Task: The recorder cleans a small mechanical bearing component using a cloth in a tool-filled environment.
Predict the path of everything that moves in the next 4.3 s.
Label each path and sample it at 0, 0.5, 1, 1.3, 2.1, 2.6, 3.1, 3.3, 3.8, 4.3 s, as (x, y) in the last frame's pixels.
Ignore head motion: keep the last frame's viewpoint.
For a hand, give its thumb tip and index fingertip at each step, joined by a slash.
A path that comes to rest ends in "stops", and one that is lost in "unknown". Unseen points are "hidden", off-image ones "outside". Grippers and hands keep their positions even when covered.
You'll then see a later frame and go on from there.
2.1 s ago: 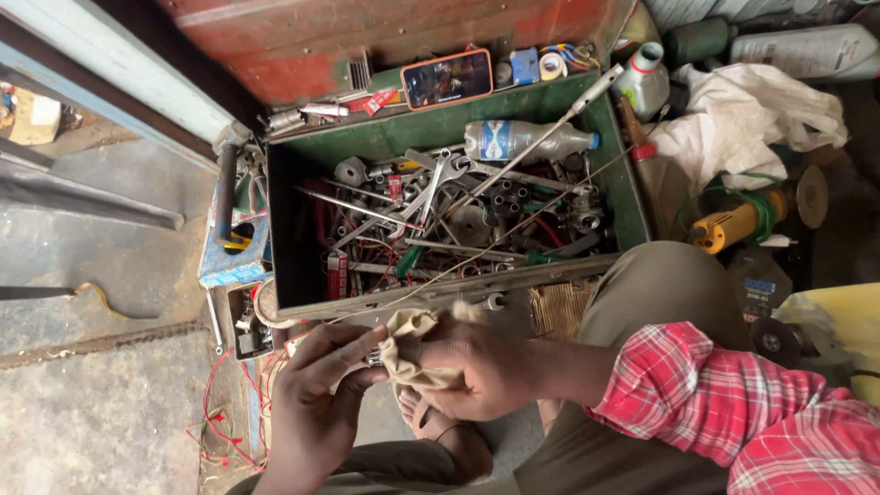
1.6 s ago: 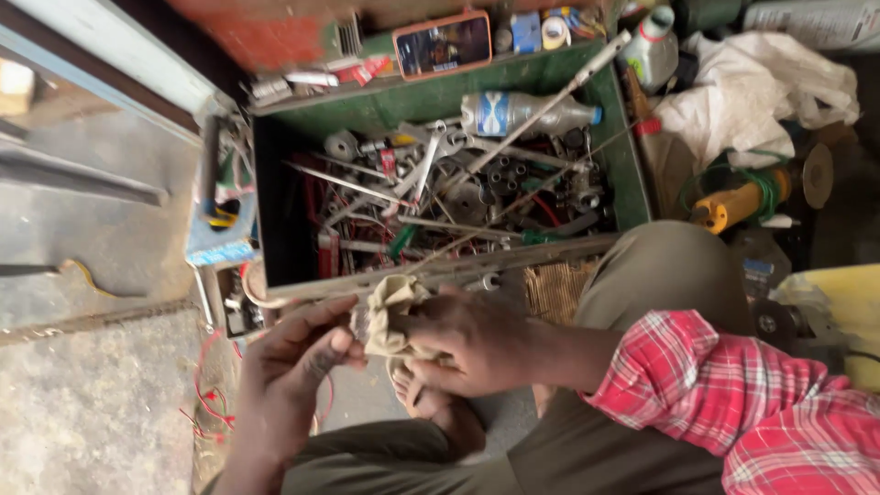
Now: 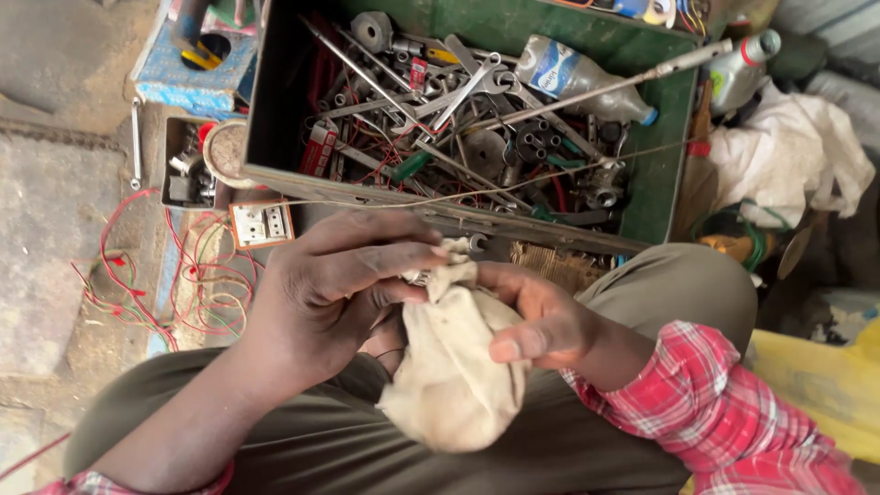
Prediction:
beige cleaning cloth: (457, 357) (449, 248) (424, 316) (458, 263) (452, 273) (452, 308) (452, 277) (439, 325) (459, 236) (439, 309)
small metal needle bearing: (417, 276) (403, 277) (414, 234) (418, 236) (426, 242) (422, 245) (419, 249) (416, 254) (410, 264) (414, 250)
left hand: (408, 289)/(428, 242) (406, 264)/(419, 254) (407, 261)/(415, 216) (406, 248)/(425, 224) (412, 231)/(423, 246) (402, 286)/(417, 264) (410, 253)/(418, 237) (409, 287)/(423, 257) (406, 240)/(423, 243) (423, 276)/(425, 224)
right hand: (480, 356)/(425, 291) (451, 307)/(426, 280) (460, 318)/(428, 265) (454, 300)/(436, 260) (455, 301)/(440, 264) (483, 318)/(438, 265) (453, 313)/(434, 270) (476, 317)/(433, 256) (448, 295)/(424, 262) (488, 277)/(450, 264)

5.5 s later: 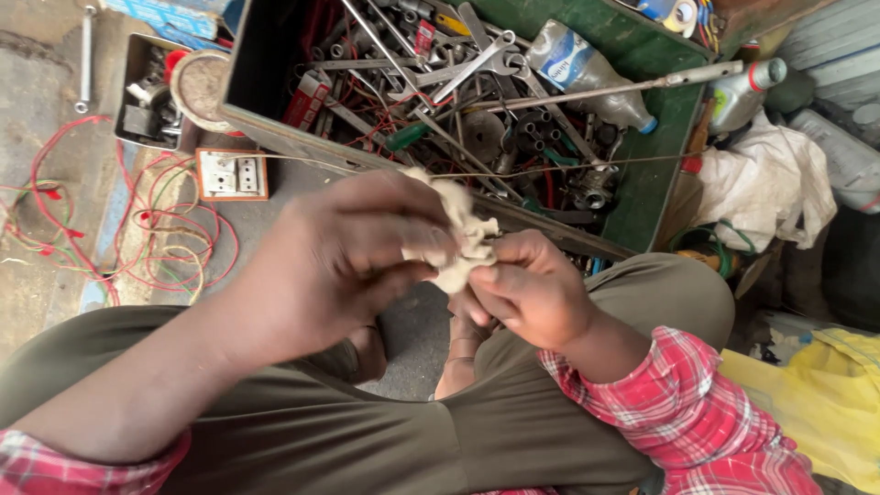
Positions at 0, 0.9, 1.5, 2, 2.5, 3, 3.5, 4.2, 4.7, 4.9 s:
beige cleaning cloth: (462, 237) (460, 214) (469, 242) (475, 229) (480, 205) (473, 217) (463, 245) (467, 213) (460, 230) (456, 247)
small metal needle bearing: hidden (455, 235) (438, 235) (429, 206) (422, 187) (434, 245) (449, 247) (435, 235) (440, 246) (455, 230)
left hand: (423, 275)/(449, 238) (444, 268)/(453, 209) (425, 252)/(453, 225) (415, 214)/(432, 169) (410, 197)/(430, 163) (426, 241)/(451, 228) (412, 289)/(469, 245) (439, 249)/(448, 228) (424, 263)/(467, 226) (435, 265)/(472, 204)
right hand: (479, 267)/(472, 291) (492, 269)/(470, 273) (521, 239)/(491, 257) (539, 225)/(507, 255) (542, 213)/(496, 227) (466, 287)/(454, 260) (496, 329)/(488, 329) (439, 316)/(435, 275) (468, 333)/(431, 281) (528, 282)/(467, 268)

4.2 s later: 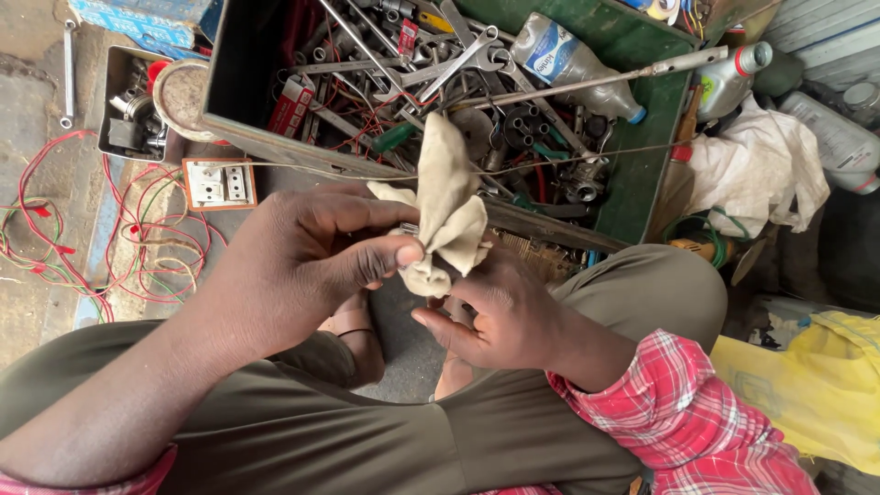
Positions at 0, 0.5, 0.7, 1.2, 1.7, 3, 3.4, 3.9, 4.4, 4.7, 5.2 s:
beige cleaning cloth: (443, 213) (435, 231) (430, 249) (430, 219) (429, 224) (437, 219) (432, 231) (440, 237) (437, 222) (433, 226) (434, 232)
small metal needle bearing: (407, 238) (408, 250) (422, 233) (414, 226) (409, 224) (424, 224) (414, 229) (420, 230) (424, 223) (412, 229) (413, 227)
left hand: (409, 253)/(421, 230) (394, 268)/(432, 229) (405, 270)/(436, 207) (404, 224)/(417, 214) (398, 224)/(410, 207) (401, 235)/(401, 217) (407, 228)/(410, 205) (417, 265)/(427, 215) (410, 258)/(429, 206) (407, 232)/(415, 219) (411, 232)/(417, 214)
right hand: (420, 318)/(413, 277) (446, 335)/(409, 284) (503, 282)/(443, 269) (457, 312)/(424, 276) (439, 319)/(418, 281) (461, 291)/(439, 270) (448, 306)/(429, 274) (501, 276)/(448, 272) (485, 285)/(442, 267) (452, 309)/(425, 270) (452, 305)/(426, 271)

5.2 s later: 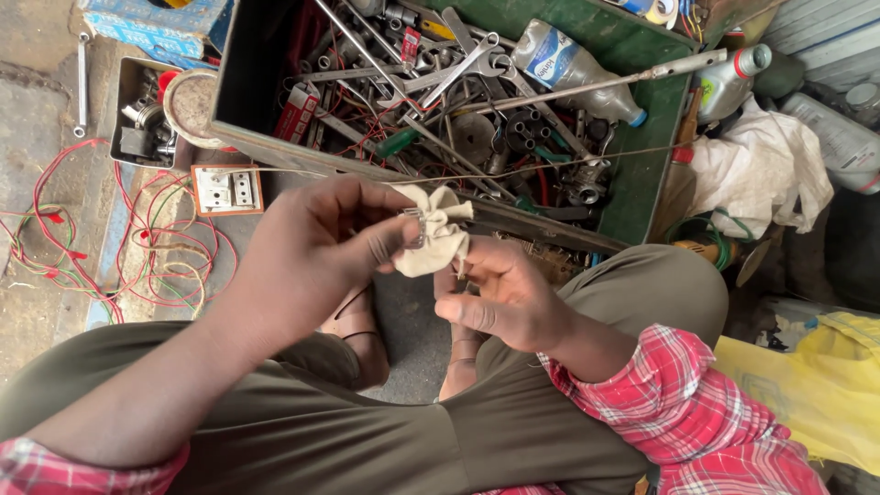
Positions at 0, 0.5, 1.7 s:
left hand: (409, 233)/(415, 216) (414, 242)/(414, 222) (415, 261)/(424, 229)

